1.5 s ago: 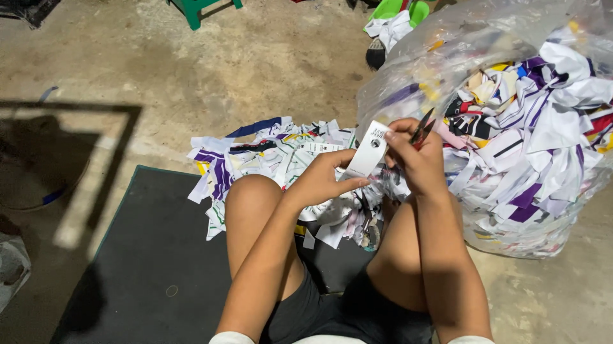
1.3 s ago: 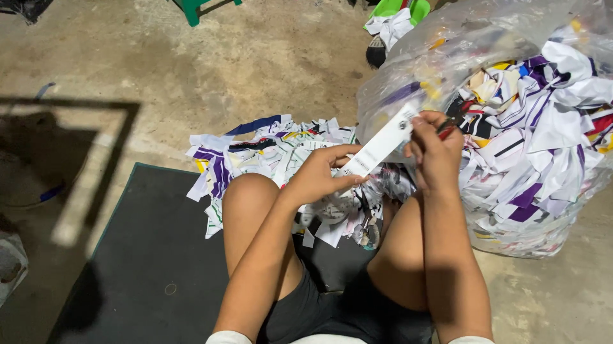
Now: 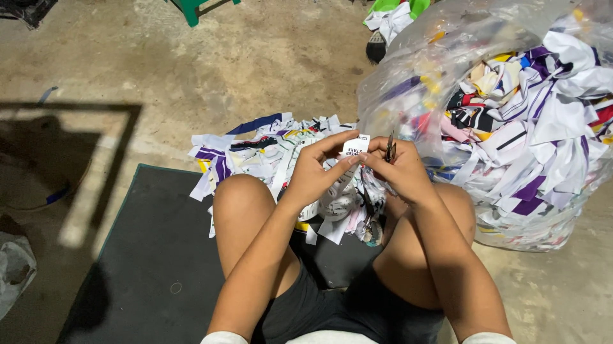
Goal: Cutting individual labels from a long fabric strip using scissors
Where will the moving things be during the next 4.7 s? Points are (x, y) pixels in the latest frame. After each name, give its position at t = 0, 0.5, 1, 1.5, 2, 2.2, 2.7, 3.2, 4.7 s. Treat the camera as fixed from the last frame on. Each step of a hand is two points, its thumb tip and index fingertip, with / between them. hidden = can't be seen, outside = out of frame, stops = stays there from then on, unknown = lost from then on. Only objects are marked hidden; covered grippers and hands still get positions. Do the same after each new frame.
long white printed label strip: (351, 158) (337, 155) (350, 157) (355, 160) (355, 162) stops
left hand: (357, 159)/(356, 131) (342, 148)/(342, 123) (358, 161)/(362, 138) (363, 167)/(367, 140) (363, 169)/(368, 142) (364, 168)/(368, 141) (362, 169)/(368, 141) (362, 170)/(367, 140) (362, 169)/(364, 136)
right hand: (361, 156)/(361, 155) (368, 153)/(373, 152) (389, 146)/(403, 150) (383, 147)/(394, 154) (382, 147)/(394, 154) (382, 147)/(394, 155) (384, 146)/(394, 155) (383, 146)/(393, 157) (392, 144)/(401, 151)

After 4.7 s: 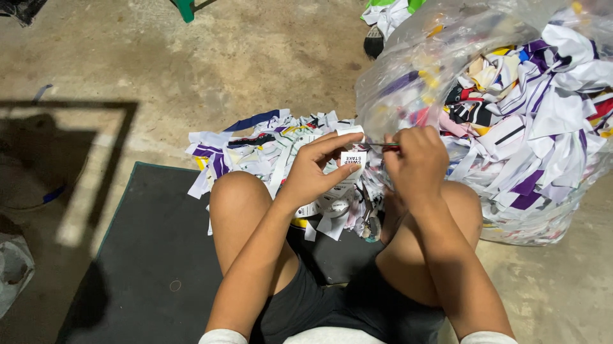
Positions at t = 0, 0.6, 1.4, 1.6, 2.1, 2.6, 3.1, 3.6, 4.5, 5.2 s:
red and green thread snips: (382, 145) (404, 129) (401, 143) (397, 151) (371, 135) (345, 194) (346, 177) (351, 135) (573, 107) (586, 135)
long white printed label strip: (352, 162) (361, 172) (336, 157) (332, 157) (324, 186) (329, 193) (322, 187) (295, 168) (400, 92) (366, 113)
small white printed label piece: (351, 132) (361, 135) (360, 157) (359, 161) (350, 143) hidden hidden hidden hidden hidden
left hand: (359, 164)/(361, 131) (368, 174)/(371, 133) (344, 158)/(342, 122) (340, 157)/(338, 128) (312, 164)/(314, 146) (304, 163)/(308, 148) (312, 172)/(315, 148) (328, 165)/(318, 125) (303, 91)/(308, 71) (176, 72)/(186, 85)
right hand: (390, 139)/(398, 146) (376, 142)/(376, 142) (376, 162)/(379, 154) (373, 167)/(373, 152) (361, 148)/(359, 145) (336, 201)/(338, 205) (341, 189)/(343, 195) (326, 155)/(326, 150) (529, 91)/(530, 113) (556, 112)/(555, 127)

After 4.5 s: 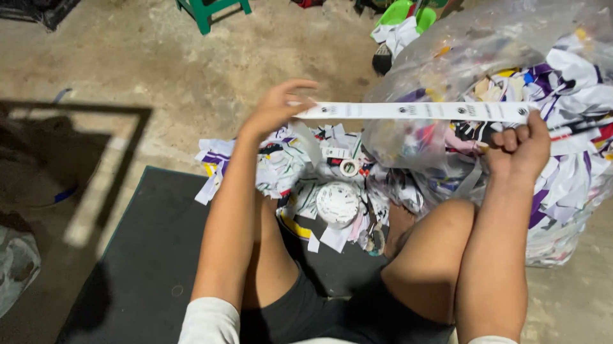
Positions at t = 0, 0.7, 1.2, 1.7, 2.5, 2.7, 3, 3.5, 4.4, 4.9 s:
red and green thread snips: (573, 129) (586, 156) (589, 158) (532, 148) (424, 130) (373, 136) (402, 130) (381, 133) (387, 131) (388, 149)
long white printed label strip: (407, 111) (375, 128) (400, 146) (389, 138) (347, 139) (359, 150) (356, 152) (330, 123) (360, 170) (370, 175)
left hand: (312, 105)/(318, 87) (193, 85)/(201, 97) (239, 124)/(247, 105) (252, 112)/(259, 95) (332, 133)/(333, 99) (345, 147)/(353, 117) (332, 147)/(342, 130) (299, 97)/(311, 77) (330, 157)/(348, 127) (361, 176)/(376, 158)
right hand: (530, 112)/(530, 133) (557, 133)/(556, 147) (583, 132)/(581, 132) (549, 147)/(542, 161) (390, 135)/(382, 121) (354, 140)/(352, 126) (368, 144)/(371, 138) (361, 141)/(352, 145) (371, 153)/(372, 150) (383, 167)/(392, 174)

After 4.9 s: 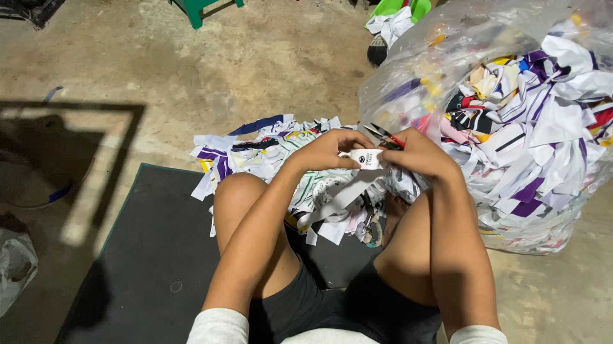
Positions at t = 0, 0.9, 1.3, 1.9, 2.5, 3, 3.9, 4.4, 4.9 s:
red and green thread snips: (385, 139) (376, 115) (385, 105) (388, 102) (367, 115) (400, 99) (374, 118) (351, 138) (428, 118)
long white printed label strip: (364, 162) (339, 130) (351, 133) (358, 134) (339, 135) (357, 139) (343, 132) (336, 138) (309, 107)
left hand: (359, 166)/(373, 148) (337, 112)/(349, 117) (355, 138)/(362, 131) (357, 141)/(356, 142) (338, 114)/(338, 118) (357, 129)/(343, 122) (346, 125)/(341, 99) (332, 117)/(334, 98) (229, 79)/(220, 64)
right hand: (381, 157)/(389, 164) (361, 123)/(354, 132) (358, 105)/(359, 118) (356, 113)/(362, 114) (343, 135)/(343, 134) (375, 111)/(365, 108) (350, 135)/(347, 125) (332, 157)/(325, 155) (396, 140)/(390, 132)

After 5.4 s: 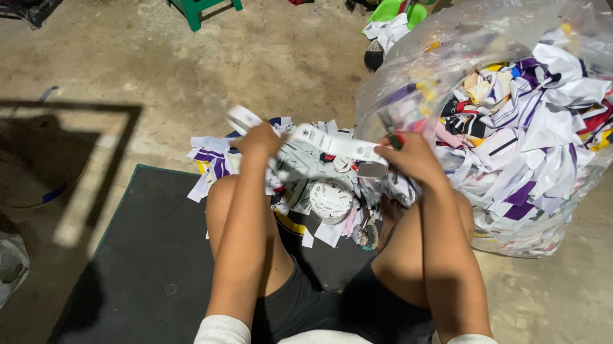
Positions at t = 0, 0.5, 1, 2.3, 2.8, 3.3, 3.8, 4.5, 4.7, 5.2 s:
red and green thread snips: (391, 133) (369, 137) (433, 120) (397, 129) (420, 120) (428, 115) (435, 115) (418, 117) (398, 126) (393, 131)
long white printed label strip: (321, 141) (345, 158) (355, 138) (351, 161) (361, 154) (367, 161) (369, 159) (357, 161) (342, 162) (331, 148)
left hand: (288, 136)/(271, 133) (338, 156)/(350, 133) (311, 131)/(319, 113) (357, 148)/(362, 139) (358, 160)/(366, 136) (365, 173)/(378, 148) (366, 170)/(380, 159) (359, 168)/(373, 142) (353, 160)/(363, 125) (343, 125)/(343, 100)
right hand: (377, 154)/(378, 149) (351, 156)/(351, 147) (402, 141)/(407, 132) (370, 143)/(372, 138) (385, 130)/(387, 129) (392, 124)/(393, 124) (396, 121)/(396, 122) (389, 127)/(391, 122) (394, 133)/(399, 126) (392, 134)/(397, 128)

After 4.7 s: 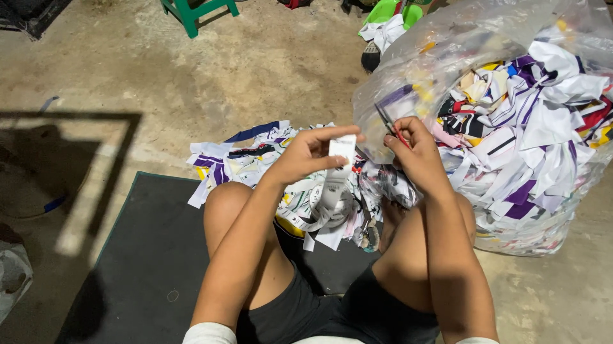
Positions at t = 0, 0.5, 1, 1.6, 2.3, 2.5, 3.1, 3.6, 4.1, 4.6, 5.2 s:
red and green thread snips: (394, 129) (388, 134) (386, 140) (381, 148) (373, 149) stops
long white printed label strip: (337, 167) (326, 153) (336, 157) (341, 163) stops
left hand: (348, 164)/(358, 130) (337, 130)/(337, 105) (349, 144)/(352, 113) (351, 160)/(358, 129) stops
right hand: (390, 136)/(394, 129) (388, 137)/(392, 131) (386, 143)/(393, 139) (385, 149)/(391, 148) (377, 147)/(388, 148) stops

